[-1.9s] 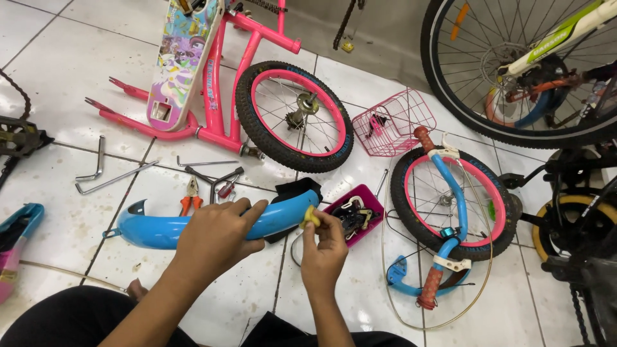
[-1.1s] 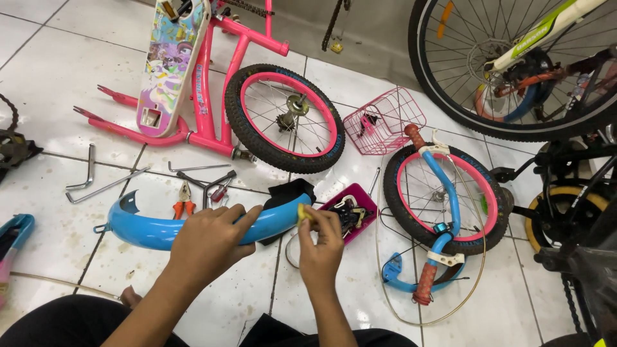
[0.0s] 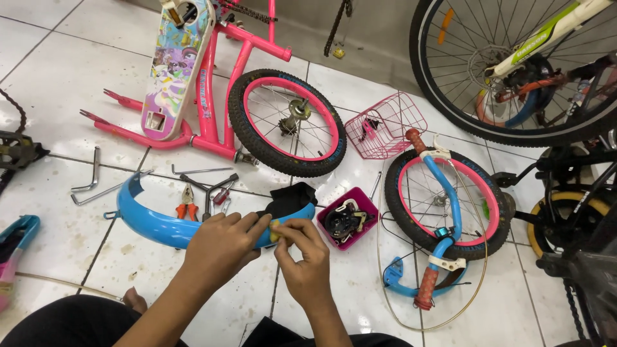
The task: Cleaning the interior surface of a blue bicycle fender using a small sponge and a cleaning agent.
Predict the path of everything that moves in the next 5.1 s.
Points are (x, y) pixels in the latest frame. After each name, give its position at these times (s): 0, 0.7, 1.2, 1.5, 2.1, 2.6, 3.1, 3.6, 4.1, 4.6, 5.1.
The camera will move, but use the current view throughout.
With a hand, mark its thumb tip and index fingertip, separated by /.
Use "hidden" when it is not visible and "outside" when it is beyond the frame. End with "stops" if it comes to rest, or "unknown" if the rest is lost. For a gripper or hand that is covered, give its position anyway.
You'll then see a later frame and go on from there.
long blue bicycle fender: (207, 233) (204, 234) (202, 235) (198, 233) (205, 236) (204, 235) (202, 236) (209, 240) (214, 242) (218, 243) (209, 241)
small yellow sponge: (275, 230) (297, 222) (275, 225) (292, 221) (290, 224) (298, 218) (273, 233) (277, 226) (297, 221) (278, 237) (279, 227)
left hand: (253, 251)/(265, 212) (253, 251)/(262, 212) (255, 249)/(263, 214) (251, 248)/(260, 212) (257, 249)/(261, 215) (253, 250)/(257, 217) (253, 247)/(253, 224) (253, 243)/(250, 215) stops
right hand: (283, 240)/(275, 227) (297, 233)/(293, 215) (283, 236)/(277, 223) (291, 230)/(288, 217) (289, 231)/(292, 217) (292, 226)/(293, 221) (274, 243)/(274, 237) (276, 235)/(277, 231) (290, 231)/(292, 231) (276, 243)/(282, 244) (280, 239)/(282, 225)

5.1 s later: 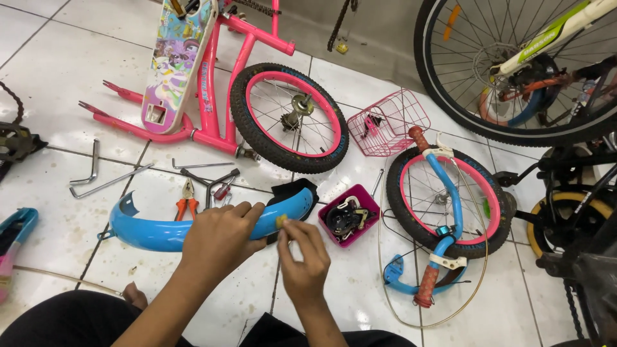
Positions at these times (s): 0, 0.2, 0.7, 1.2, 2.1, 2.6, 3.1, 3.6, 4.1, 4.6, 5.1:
small yellow sponge: (281, 222) (281, 221) (276, 227) (305, 211) (311, 256) (319, 246) (316, 253) (320, 244) (314, 247) stops
left hand: (258, 237)/(254, 206) (255, 238)/(252, 211) (259, 240)/(258, 223) (260, 245)/(263, 212) (256, 245)/(255, 208) (251, 240)/(252, 202) stops
right hand: (282, 233)/(284, 220) (278, 236)/(277, 222) (280, 234)/(280, 221) (304, 221)/(307, 214) (308, 264)/(307, 251) (317, 254)/(310, 244) (317, 260)/(309, 250) (316, 254)/(310, 244) stops

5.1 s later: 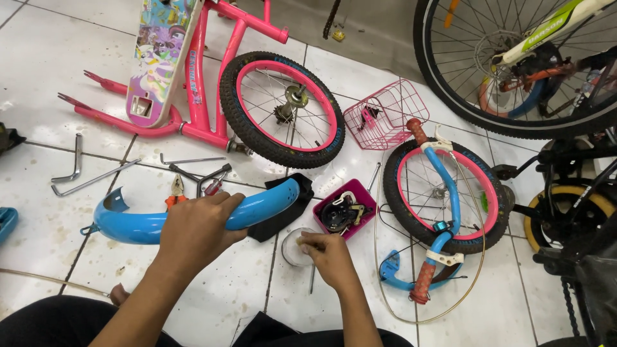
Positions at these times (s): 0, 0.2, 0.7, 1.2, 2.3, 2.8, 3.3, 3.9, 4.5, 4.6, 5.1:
long blue bicycle fender: (197, 226) (197, 225) (198, 225) (198, 224) (220, 234) (221, 225) (223, 222) (222, 225) (221, 228) (222, 228) (215, 233)
small yellow sponge: (305, 245) (307, 243) hidden hidden (305, 204) (306, 203) (292, 208) (288, 206) (269, 217) (265, 217) (294, 200)
left hand: (237, 228)/(237, 200) (238, 228)/(236, 199) (239, 228)/(236, 200) (238, 227)/(237, 200) (231, 246)/(240, 208) (223, 250)/(215, 233) (229, 244)/(221, 225) (224, 247)/(220, 230) (220, 245)/(215, 231) (221, 244)/(215, 232) (224, 245)/(220, 231)
right hand: (303, 250)/(299, 241) (301, 251)/(302, 239) (304, 250)/(301, 247) (306, 247)/(303, 245) (307, 209)/(309, 200) (299, 211)/(311, 198) (286, 219)/(289, 198) (285, 213)/(289, 198) (268, 225)/(269, 211) (267, 224)/(269, 210) (288, 213)/(291, 201)

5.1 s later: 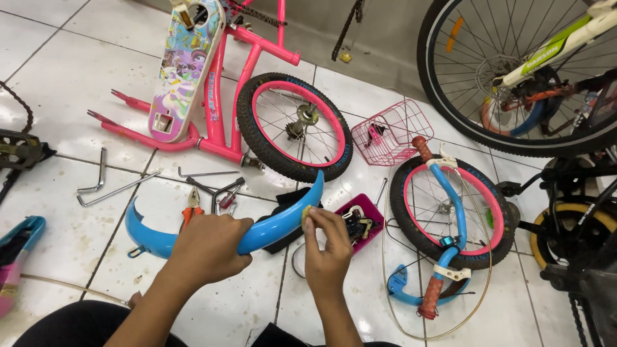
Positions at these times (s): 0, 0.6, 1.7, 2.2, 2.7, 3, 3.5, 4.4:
long blue bicycle fender: (231, 244) (223, 245) (223, 250) (224, 250) (239, 243) stops
small yellow sponge: (308, 213) hidden hidden (308, 217) (314, 216) (310, 216) (288, 232) (281, 227)
left hand: (240, 255)/(236, 242) (247, 246)/(248, 238) (250, 250)/(248, 242) (248, 253)/(243, 243) (243, 255)/(237, 240) (244, 257)/(236, 242) (245, 257)/(233, 240) (245, 257)/(233, 238)
right hand: (302, 225)/(304, 214) (273, 242)/(270, 230) (277, 243)/(275, 236) (302, 223)/(303, 218) (309, 223)/(311, 218) (306, 220)/(309, 213) (289, 232)/(292, 230) (285, 230)/(288, 223)

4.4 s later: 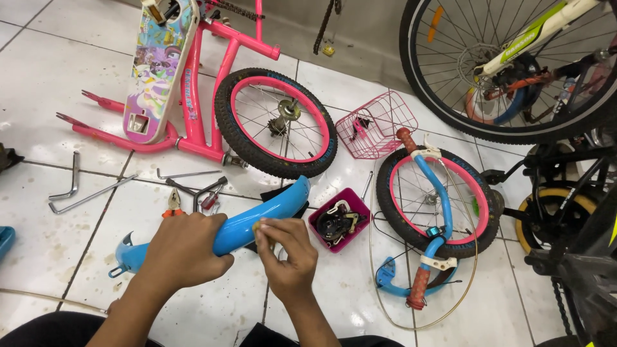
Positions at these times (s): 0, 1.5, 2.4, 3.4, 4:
small yellow sponge: (258, 227) hidden (284, 219) (275, 226) (255, 237)
left hand: (224, 258)/(212, 239) (233, 247)/(229, 238) (242, 253)/(228, 244) (234, 254)/(222, 239) (242, 252)/(231, 240)
right hand: (263, 229)/(266, 222) (249, 238)/(250, 229) (278, 223)/(282, 217) (272, 230)/(278, 224) (255, 240)/(260, 236)

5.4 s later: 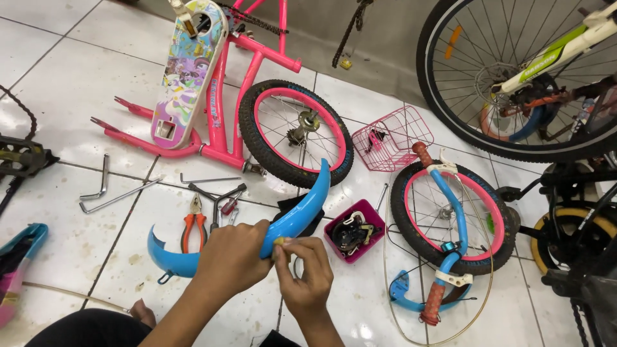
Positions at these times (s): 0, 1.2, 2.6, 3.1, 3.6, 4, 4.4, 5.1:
small yellow sponge: (281, 242) (316, 232) (310, 223) (296, 233) (280, 241) (288, 238) (305, 230) (289, 237)
left hand: (267, 254)/(256, 244) (234, 281)/(236, 257) (246, 268)/(249, 240) (252, 265)/(254, 242) (253, 266)/(253, 247) (253, 268)/(251, 250) (251, 266)/(248, 252) (250, 266)/(248, 255)
right hand: (281, 247)/(287, 243) (326, 227)/(331, 222) (302, 230)/(308, 220) (289, 238)/(293, 232) (282, 245)/(288, 244) (286, 241)/(292, 243) (300, 236)/(303, 234) (287, 240)/(291, 241)

